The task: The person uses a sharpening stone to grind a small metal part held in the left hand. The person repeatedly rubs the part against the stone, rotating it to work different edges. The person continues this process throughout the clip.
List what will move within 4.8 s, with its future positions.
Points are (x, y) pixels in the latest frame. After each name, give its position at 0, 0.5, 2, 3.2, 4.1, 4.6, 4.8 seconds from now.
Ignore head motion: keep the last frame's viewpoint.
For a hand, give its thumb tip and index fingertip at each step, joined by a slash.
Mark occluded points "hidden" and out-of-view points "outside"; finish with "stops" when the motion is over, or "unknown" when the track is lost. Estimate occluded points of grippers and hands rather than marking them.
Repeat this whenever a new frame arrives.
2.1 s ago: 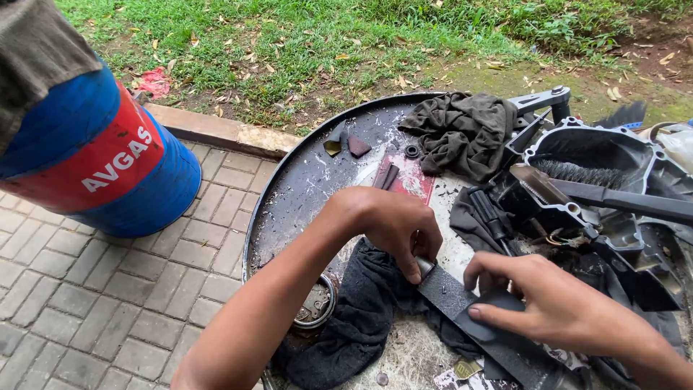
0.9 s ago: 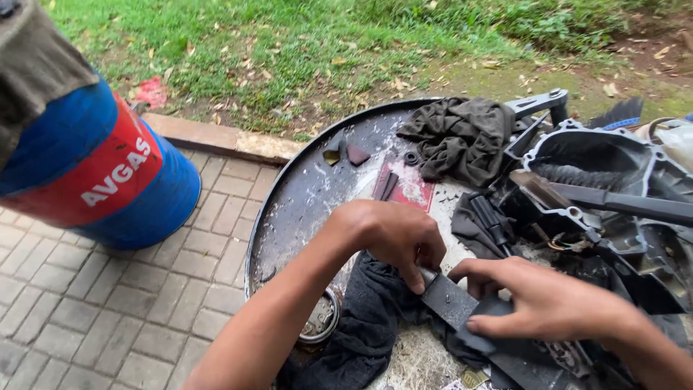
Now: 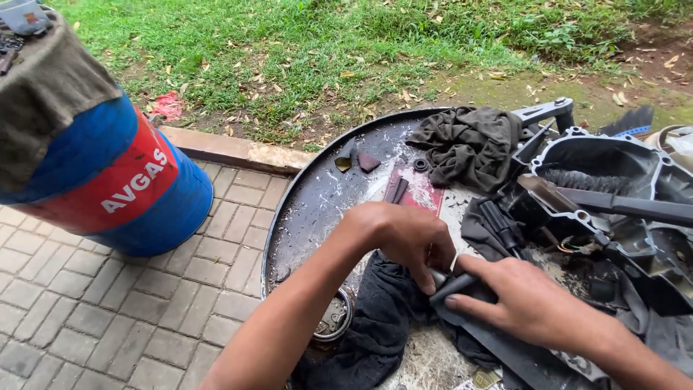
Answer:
folded dark grey sandpaper: (461, 292) (487, 324) (487, 312) (481, 307) (480, 307) (476, 323) (497, 307)
right hand: (448, 305)/(454, 281) (482, 311)/(508, 317) (477, 313)/(472, 296) (465, 305)/(474, 302) (467, 306)/(477, 299) (462, 321)/(480, 310) (478, 303)/(484, 295)

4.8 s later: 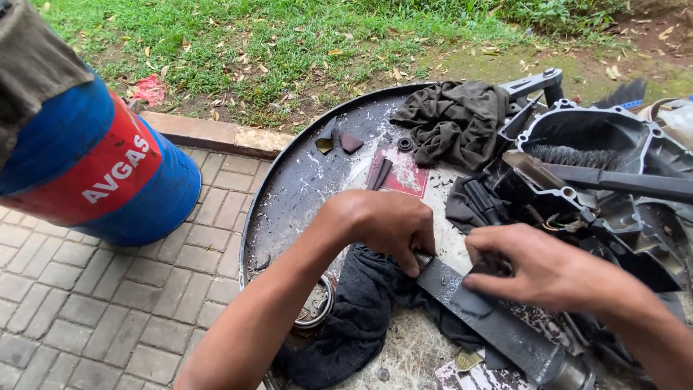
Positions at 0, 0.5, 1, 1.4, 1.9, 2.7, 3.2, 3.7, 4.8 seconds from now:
folded dark grey sandpaper: (480, 288) (484, 293) (489, 282) (474, 284) (491, 282) (472, 284) (458, 286) (450, 287) (467, 278)
right hand: (461, 285)/(468, 277) (470, 291)/(489, 278) (468, 292)/(482, 282) (462, 302)/(456, 272) (477, 305)/(467, 273) (456, 307)/(451, 274) (447, 309)/(453, 280) (440, 308)/(447, 287) (453, 290)/(439, 264)

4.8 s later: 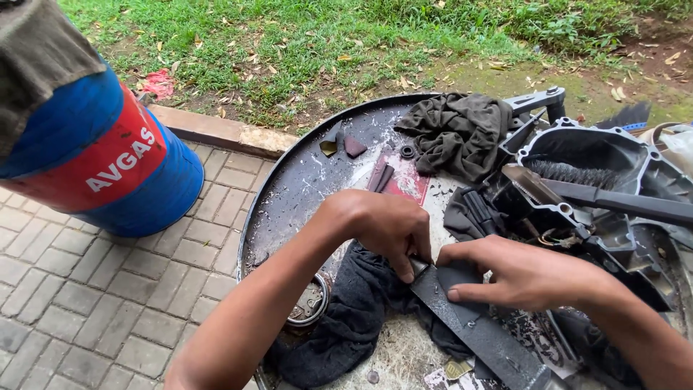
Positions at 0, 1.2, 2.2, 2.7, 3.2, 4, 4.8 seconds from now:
folded dark grey sandpaper: (461, 287) (459, 279) (449, 289) (463, 279) (500, 251) (472, 289) (476, 286)
right hand: (447, 298)/(434, 272) (449, 299)/(448, 272) (437, 310)/(442, 287) (448, 292)/(457, 283) (482, 268)/(476, 250) (456, 302)/(486, 292) (463, 300)/(453, 273)

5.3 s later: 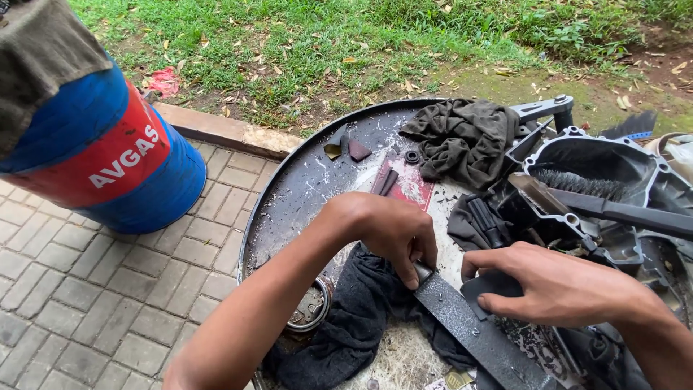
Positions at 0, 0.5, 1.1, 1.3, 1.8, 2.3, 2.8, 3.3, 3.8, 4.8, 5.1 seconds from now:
folded dark grey sandpaper: (489, 290) (478, 287) (469, 271) (466, 271) (465, 271) (474, 277) (467, 268) (460, 270) (472, 276) (461, 271) (464, 272)
right hand: (477, 302)/(457, 273) (450, 300)/(473, 298) (442, 283)/(432, 269) (439, 283)/(440, 282) (441, 287)/(428, 269) (449, 291)/(448, 282) (438, 276)/(438, 280) (439, 280)/(431, 269) (453, 290)/(440, 276) (435, 275)/(434, 272) (439, 282)/(431, 272)

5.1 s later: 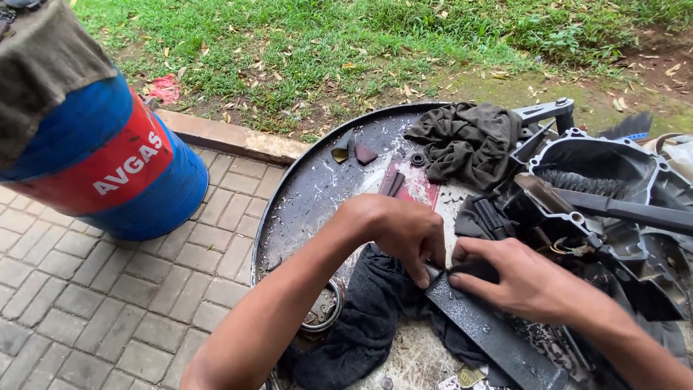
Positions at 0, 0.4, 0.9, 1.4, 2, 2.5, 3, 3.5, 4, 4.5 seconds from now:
folded dark grey sandpaper: (473, 272) (460, 273) (470, 268) (461, 269) (446, 284) (445, 283) (451, 284) (449, 290) (443, 305) (440, 304)
left hand: (421, 289)/(409, 263) (422, 289)/(415, 271) (421, 291)/(408, 261) (416, 284)/(430, 269) (417, 283)/(438, 270) stops
right hand: (448, 282)/(440, 272) (441, 285)/(441, 273) (450, 279)/(451, 269) (449, 285)/(437, 268) (468, 290)/(442, 277) (467, 296)/(452, 282) (473, 283)/(454, 279) (480, 290)/(453, 283) (469, 307)/(447, 299) (465, 305)/(445, 299)

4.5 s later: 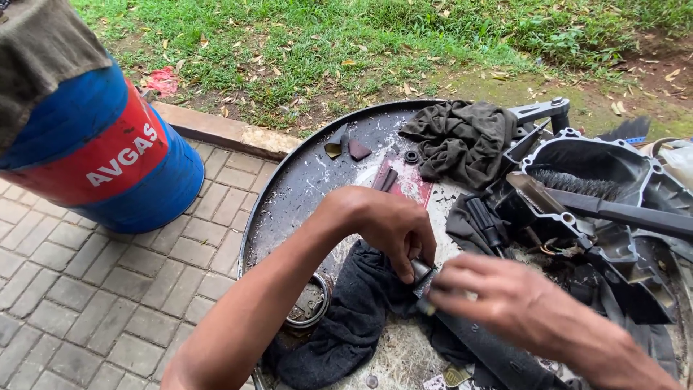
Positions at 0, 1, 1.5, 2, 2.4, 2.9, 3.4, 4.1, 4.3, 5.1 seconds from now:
folded dark grey sandpaper: (429, 303) (425, 321) (439, 284) (422, 319) (422, 325) (442, 288) (429, 314) (435, 301) (428, 296) (426, 314)
long dark metal arm with cylindrical end: (480, 334) (480, 337) (486, 339) (489, 340) (493, 351) (497, 349) (496, 348) (491, 346) (492, 350) (495, 357)
left hand: (406, 282)/(429, 271) (405, 283)/(427, 268) (408, 284)/(428, 270) (408, 285)/(427, 269) (412, 289)/(419, 267) (411, 291)/(422, 267) (409, 283)/(428, 270) (443, 260)/(430, 255) (446, 258)/(430, 250) (462, 244)/(430, 253)
right hand: (454, 305)/(434, 298) (443, 322)/(427, 312) (468, 280)/(440, 279) (442, 313)/(424, 312) (436, 319)/(428, 326) (462, 278)/(449, 284) (451, 307)/(432, 310) (454, 293)/(453, 303) (450, 285)/(452, 294) (446, 305)/(440, 319)

